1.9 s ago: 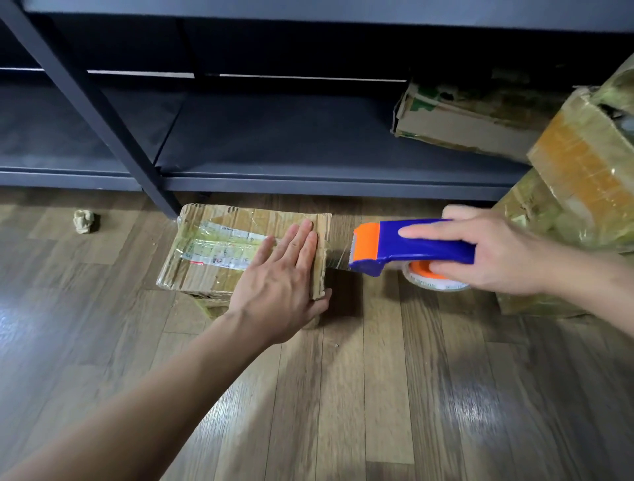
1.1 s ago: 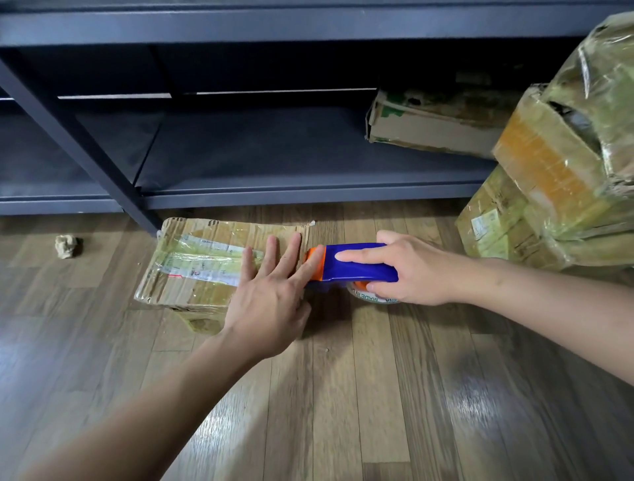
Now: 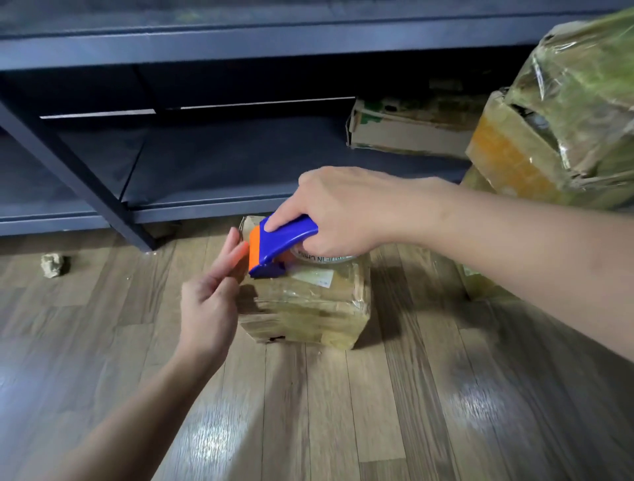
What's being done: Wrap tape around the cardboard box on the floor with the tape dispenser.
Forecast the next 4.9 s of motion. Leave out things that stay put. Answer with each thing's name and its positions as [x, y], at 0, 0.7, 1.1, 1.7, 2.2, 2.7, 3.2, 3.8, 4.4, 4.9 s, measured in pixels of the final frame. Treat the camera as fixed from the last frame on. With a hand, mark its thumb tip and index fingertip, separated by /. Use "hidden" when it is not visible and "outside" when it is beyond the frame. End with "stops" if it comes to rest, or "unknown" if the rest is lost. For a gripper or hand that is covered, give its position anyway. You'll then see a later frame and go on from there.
blue and orange tape dispenser: [292, 241] [282, 237] [316, 230] [318, 236] [340, 237] [344, 234] [375, 237] [333, 248] [366, 251] [343, 248]
large taped cardboard box: [305, 293] [266, 283] [254, 265] [266, 268] [272, 264] [287, 266] [289, 276] [256, 273] [199, 281] [200, 279]
left hand: [234, 282]/[248, 239] [291, 312]/[238, 219] [285, 307]/[236, 219] [303, 300]/[260, 229] [304, 307]/[267, 226] [316, 298]/[276, 228] [336, 306]/[296, 227] [288, 325]/[273, 221] [292, 321]/[271, 222] [294, 323]/[273, 224]
right hand: [301, 230]/[254, 227] [295, 229]/[252, 221] [328, 235]/[287, 211] [333, 230]/[291, 214] [353, 244]/[317, 220] [360, 237]/[322, 214] [391, 246]/[355, 220] [349, 252]/[313, 226] [385, 271]/[354, 230] [349, 256]/[324, 234]

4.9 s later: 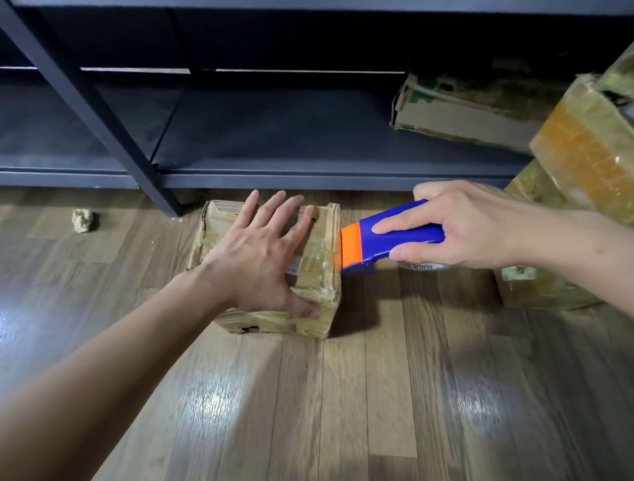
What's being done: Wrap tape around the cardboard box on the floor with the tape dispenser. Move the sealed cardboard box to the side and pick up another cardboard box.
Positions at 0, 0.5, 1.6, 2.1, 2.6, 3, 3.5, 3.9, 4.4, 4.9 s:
blue and orange tape dispenser: [392, 238] [368, 236] [398, 258] [402, 267] [402, 267] [397, 270] [414, 283] stops
large taped cardboard box: [269, 268] [274, 267] hidden hidden [257, 231] [342, 145] stops
small flat taped cardboard box: [619, 81] [619, 81] [619, 81] [619, 81] [619, 81] [619, 81] [619, 81] [619, 81] outside outside
right hand: [398, 248]/[366, 220] [358, 246]/[342, 223] [393, 281]/[414, 242] [391, 289]/[416, 253] [396, 297]/[408, 259] [390, 301]/[409, 250] [552, 185]/[562, 157] unknown

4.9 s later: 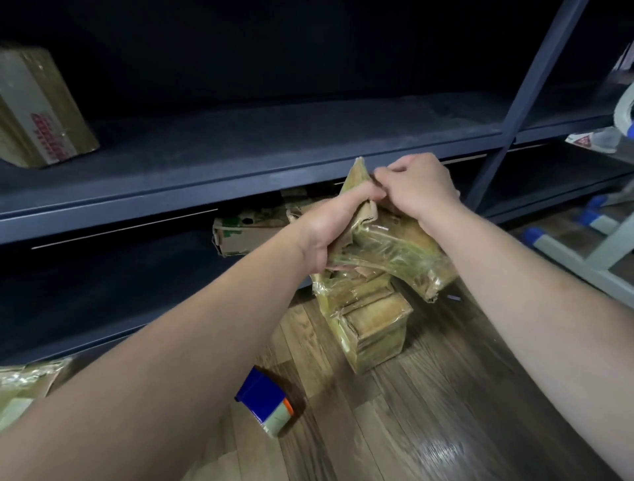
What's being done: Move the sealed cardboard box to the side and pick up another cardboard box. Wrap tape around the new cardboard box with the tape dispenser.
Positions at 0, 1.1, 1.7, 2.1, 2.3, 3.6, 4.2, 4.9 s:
blue and orange tape dispenser: [265, 400] [265, 400] [265, 400] [265, 400] [265, 400] [246, 394] [258, 389] [223, 346]
small flat taped cardboard box: [391, 233] [291, 211] [134, 389] [135, 444] [139, 457] [152, 468] [153, 465] outside
left hand: [392, 195]/[390, 224] [263, 199]/[278, 206] [106, 366]/[129, 369] [123, 427]/[139, 431] [123, 434]/[149, 441] [158, 455]/[151, 458] [138, 439]/[142, 456] [156, 465]/[160, 473]
right hand: [376, 166]/[378, 181] [333, 174]/[345, 169] [180, 341]/[196, 328] [176, 415]/[220, 369] [178, 424]/[220, 376] [241, 410]/[242, 386] [259, 398]/[261, 358] [214, 337]/[222, 333]

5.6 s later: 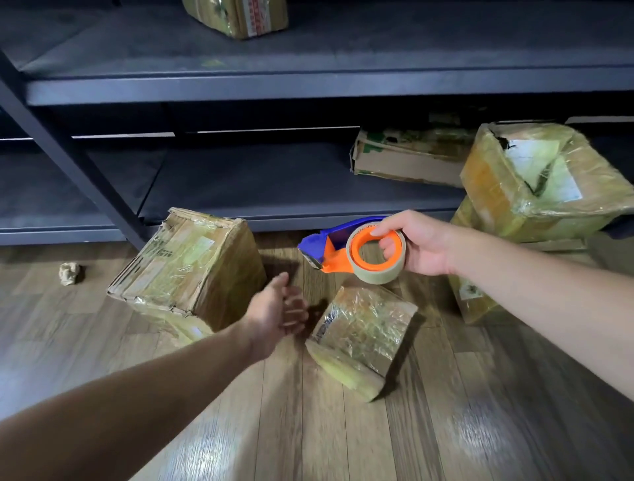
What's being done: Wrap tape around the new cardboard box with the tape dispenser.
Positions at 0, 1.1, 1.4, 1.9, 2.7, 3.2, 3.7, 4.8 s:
blue and orange tape dispenser: [355, 248] [345, 310] [338, 314] [336, 323] [335, 326] [339, 323] [312, 321] [322, 308]
small flat taped cardboard box: [362, 337] [362, 337] [362, 337] [362, 337] [353, 337] [357, 338] [329, 315] [331, 311]
left hand: [287, 277]/[304, 295] [303, 326]/[314, 319] [306, 319]/[315, 311] [309, 326]/[315, 321] [328, 364]/[326, 342] [329, 351]/[325, 344] [310, 365]/[304, 371] [310, 355]/[313, 286]
right hand: [372, 237]/[373, 238] [359, 319]/[351, 287] [352, 332]/[346, 295] [348, 349]/[343, 308] [349, 348]/[343, 307] [349, 325]/[364, 304] [314, 310]/[307, 294] [349, 324]/[317, 288]

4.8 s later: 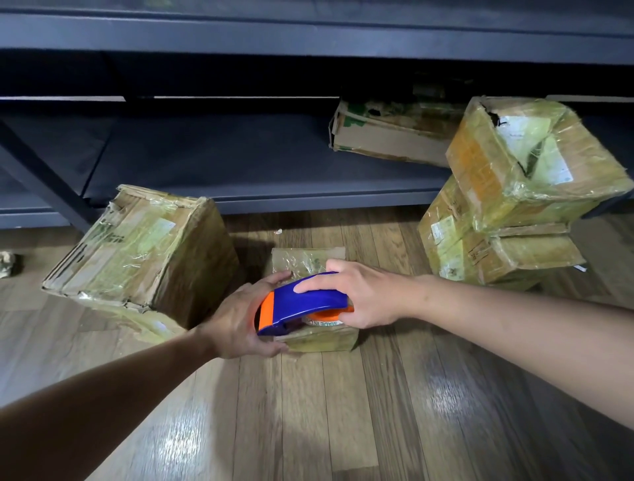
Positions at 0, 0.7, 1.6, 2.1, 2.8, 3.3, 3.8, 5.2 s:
blue and orange tape dispenser: [302, 303] [337, 285] [342, 291] [365, 283] [333, 282] [357, 285] [353, 290] [352, 270]
small flat taped cardboard box: [312, 303] [308, 290] [308, 290] [308, 288] [276, 281] [279, 284] [276, 280] [282, 268]
left hand: [290, 349]/[291, 274] [286, 335]/[285, 267] [310, 330]/[292, 259] [312, 328]/[304, 261] [301, 322]/[285, 263] [299, 324]/[284, 263] [335, 321]/[308, 263] [317, 309]/[309, 258]
right hand: [331, 315]/[296, 278] [358, 285]/[329, 257] [361, 301]/[337, 265] [380, 286]/[358, 252] [351, 287]/[329, 252] [376, 307]/[353, 260] [370, 293]/[337, 265] [376, 272]/[339, 243]

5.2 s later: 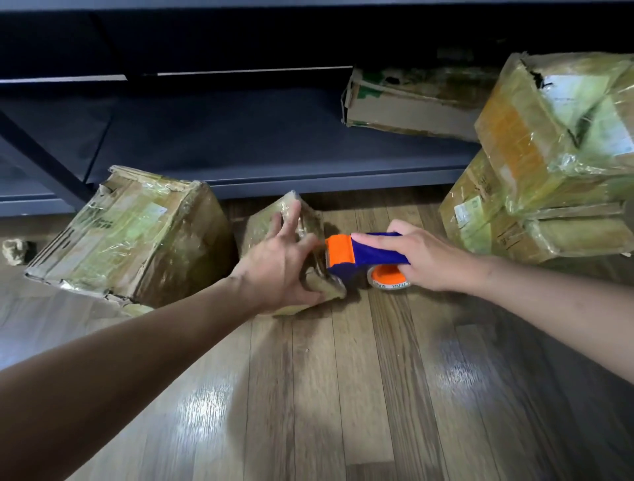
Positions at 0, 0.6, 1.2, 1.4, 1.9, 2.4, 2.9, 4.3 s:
blue and orange tape dispenser: [367, 257] [306, 265] [318, 267] [349, 265] [343, 277] [318, 274] [298, 281] [312, 287]
small flat taped cardboard box: [290, 256] [271, 276] [271, 274] [273, 272] [278, 266] [285, 259] [279, 269] [282, 274]
left hand: [328, 299]/[320, 244] [304, 314]/[281, 225] [306, 304]/[291, 234] [305, 304]/[290, 235] [313, 321]/[300, 257] [305, 305]/[294, 252] [274, 319]/[275, 256] [269, 271]/[244, 250]
right hand: [393, 259]/[352, 228] [321, 272]/[281, 232] [338, 277]/[299, 231] [369, 272]/[330, 231] [367, 275]/[322, 248] [345, 268]/[298, 241] [328, 281]/[280, 247] [331, 284]/[289, 255]

